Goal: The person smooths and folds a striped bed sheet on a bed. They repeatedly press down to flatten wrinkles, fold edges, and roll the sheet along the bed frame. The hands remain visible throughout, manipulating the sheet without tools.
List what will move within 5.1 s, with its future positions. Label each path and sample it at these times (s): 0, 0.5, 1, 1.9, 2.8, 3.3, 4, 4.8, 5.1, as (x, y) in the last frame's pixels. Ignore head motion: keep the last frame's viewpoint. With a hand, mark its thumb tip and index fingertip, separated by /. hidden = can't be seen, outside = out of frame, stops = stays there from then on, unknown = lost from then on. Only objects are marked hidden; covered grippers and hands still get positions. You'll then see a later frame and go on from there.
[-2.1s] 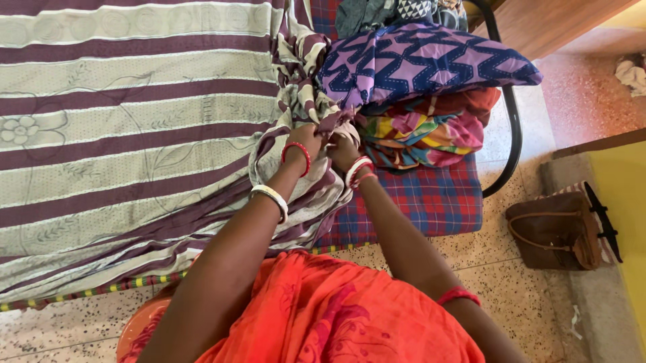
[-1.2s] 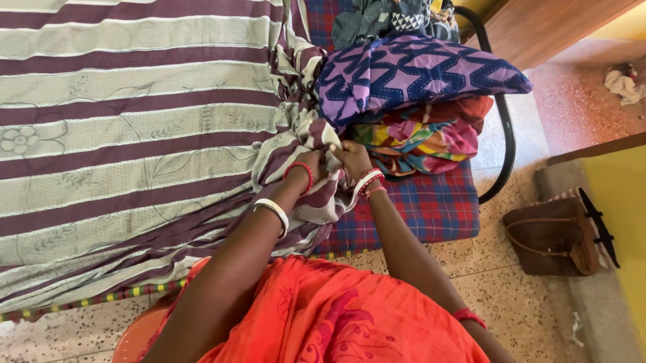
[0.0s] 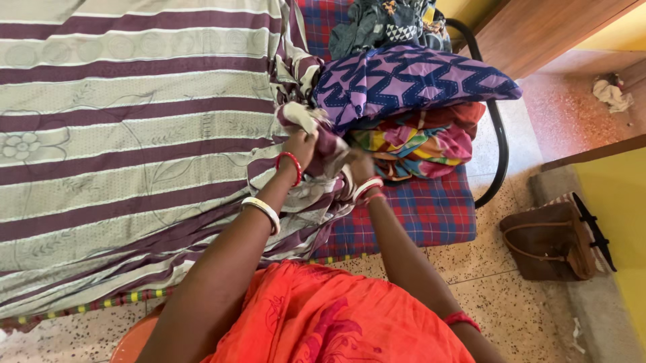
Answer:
maroon and beige striped bed sheet: (170, 151) (167, 149) (168, 151) (165, 152) (168, 152) (170, 153) (169, 148) (171, 136) (169, 137)
left hand: (315, 132)/(310, 140) (328, 143)/(325, 149) (316, 135)/(318, 135) (323, 143)/(326, 147) (326, 150)/(330, 155) (331, 159)/(322, 145) (338, 149)/(334, 122) (338, 125)/(338, 115) (340, 125)/(338, 118)
right hand: (350, 155)/(343, 149) (330, 161)/(326, 156) (329, 178)/(329, 163) (326, 162)/(331, 161) (340, 160)/(337, 156) (365, 124)/(365, 127) (346, 137)/(350, 143) (342, 146)/(360, 118) (358, 140)/(363, 129)

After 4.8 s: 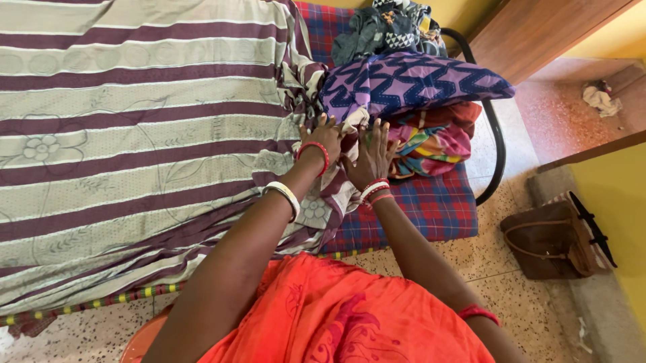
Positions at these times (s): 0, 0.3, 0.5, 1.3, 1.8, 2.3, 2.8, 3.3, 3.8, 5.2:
maroon and beige striped bed sheet: (177, 151) (174, 152) (176, 156) (180, 158) (179, 155) (171, 153) (181, 160) (194, 174) (195, 168) (217, 158)
left hand: (339, 138)/(339, 128) (341, 138)/(339, 131) (332, 145)/(335, 131) (347, 152)/(358, 141) (336, 151)/(343, 134) (345, 155)/(358, 132) (365, 155)/(377, 136) (351, 146)/(356, 131) (384, 176)/(379, 164) (405, 197)/(397, 177)
right hand: (344, 159)/(361, 131) (359, 152)/(364, 141) (386, 140)/(388, 134) (368, 165)/(373, 148) (394, 157)/(399, 156) (366, 192)/(363, 183) (368, 177)/(366, 160) (391, 167)/(394, 165) (390, 160)/(393, 159) (417, 181)/(416, 174)

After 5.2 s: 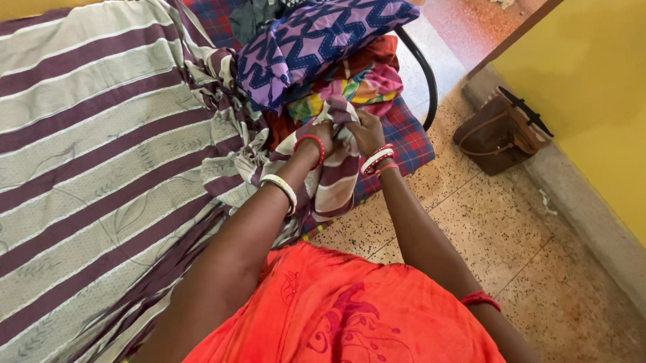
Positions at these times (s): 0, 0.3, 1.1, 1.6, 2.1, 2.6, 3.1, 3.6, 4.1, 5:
maroon and beige striped bed sheet: (143, 176) (144, 174) (142, 175) (139, 177) (131, 185) (144, 179) (145, 183) (168, 192) (170, 199) (188, 199)
left hand: (346, 143)/(333, 128) (341, 138)/(329, 129) (330, 137)/(329, 126) (339, 139)/(333, 114) (329, 139)/(319, 115) (334, 145)/(330, 123) (271, 159)/(269, 140) (240, 165)/(240, 142) (219, 168)/(191, 163) (263, 162)/(251, 149)
right hand: (349, 123)/(346, 117) (344, 128)/(357, 98) (337, 130)/(360, 96) (337, 134)/(346, 103) (342, 136)/(339, 107) (335, 141)/(337, 108) (350, 146)/(340, 122) (261, 167)/(256, 149) (246, 171)/(239, 144) (287, 151)/(285, 130)

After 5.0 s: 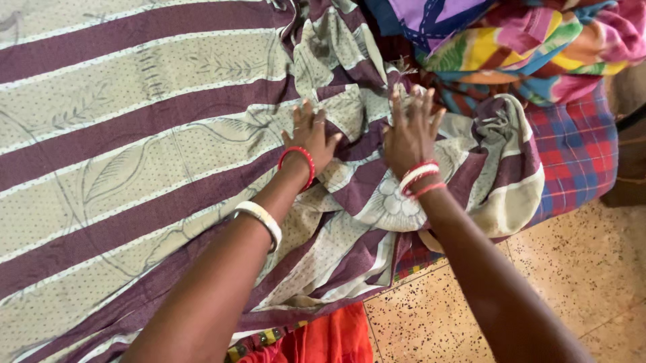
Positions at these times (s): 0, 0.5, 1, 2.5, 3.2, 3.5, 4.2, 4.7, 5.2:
maroon and beige striped bed sheet: (202, 173) (206, 170) (208, 172) (182, 182) (174, 165) (176, 165) (176, 170) (173, 172) (171, 161)
left hand: (338, 137)/(322, 109) (324, 156)/(299, 143) (365, 155)/(351, 146) (170, 140)/(146, 114) (155, 133)/(133, 106) (160, 136)/(136, 108) (162, 136)/(138, 110) (162, 139)/(140, 113) (153, 113)/(129, 103)
right hand: (386, 129)/(396, 93) (360, 177)/(371, 146) (418, 153)/(413, 149) (275, 101)/(303, 83) (224, 85)/(234, 51) (193, 116)/(220, 86) (200, 113)/(214, 81) (182, 126)/(184, 93) (209, 80)/(218, 49)

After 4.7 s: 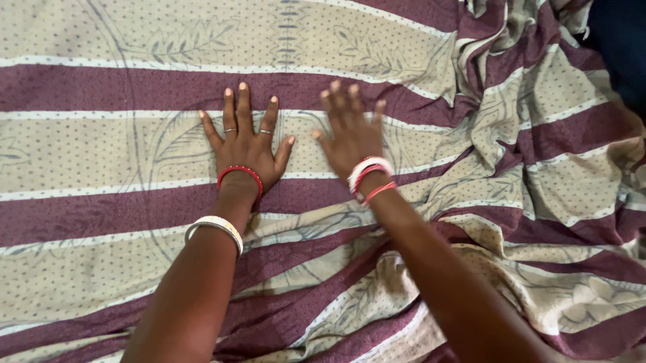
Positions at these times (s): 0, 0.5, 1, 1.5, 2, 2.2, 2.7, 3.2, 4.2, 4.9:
maroon and beige striped bed sheet: (289, 177) (288, 164) (289, 155) (289, 177) (250, 222) (237, 234) (227, 250) (219, 244) (228, 234) (248, 221)
left hand: (290, 138)/(273, 100) (292, 105)/(263, 84) (302, 99)/(272, 76) (290, 89)/(250, 51) (274, 194)/(239, 137) (316, 237)/(276, 177) (327, 283)/(306, 226) (330, 280)/(314, 229) (340, 287)/(327, 237) (427, 344)/(411, 276)
right hand: (315, 128)/(327, 88) (362, 81)/(383, 45) (362, 78)/(383, 45) (377, 116)/(386, 74) (356, 228)/(369, 178) (366, 243)/(390, 192) (377, 286)/(409, 236) (398, 302)/(418, 267) (476, 309)/(493, 271) (560, 292)/(605, 276)

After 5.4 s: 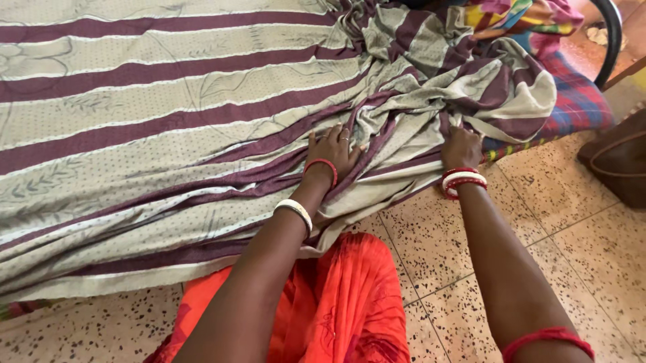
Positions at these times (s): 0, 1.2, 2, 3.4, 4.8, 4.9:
maroon and beige striped bed sheet: (257, 133) (245, 133) (252, 128) (243, 128) (248, 134) (247, 133)
left hand: (359, 147)/(345, 129) (336, 141)/(335, 137) (353, 157)/(358, 152) (302, 143)/(298, 141) stops
right hand: (451, 140)/(444, 133) (407, 129)/(403, 122) (424, 138)/(420, 139) (424, 138)/(424, 133) (374, 128)/(376, 125) (377, 128)/(379, 126)

